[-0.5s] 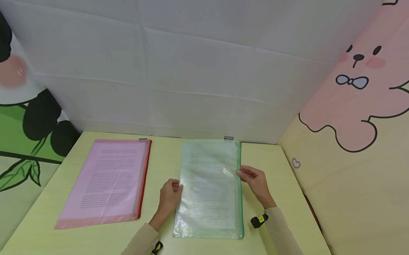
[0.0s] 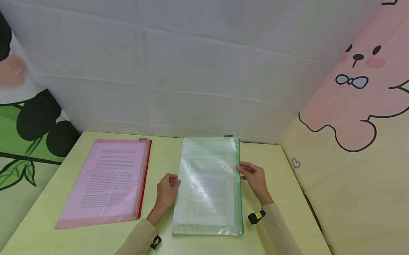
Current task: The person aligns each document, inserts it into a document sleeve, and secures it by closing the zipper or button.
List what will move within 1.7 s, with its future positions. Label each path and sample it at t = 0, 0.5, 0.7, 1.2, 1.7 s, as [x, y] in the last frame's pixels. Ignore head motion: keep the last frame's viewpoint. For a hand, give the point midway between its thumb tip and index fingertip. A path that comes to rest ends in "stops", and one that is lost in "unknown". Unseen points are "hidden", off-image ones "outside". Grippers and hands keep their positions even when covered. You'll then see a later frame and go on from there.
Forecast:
green translucent zipper document sleeve: [210, 185] [204, 178] [203, 178] [202, 179] [203, 183]
left hand: [174, 179] [171, 171] [171, 171] [171, 171] [171, 177]
right hand: [232, 166] [226, 161] [223, 159] [221, 161] [221, 168]

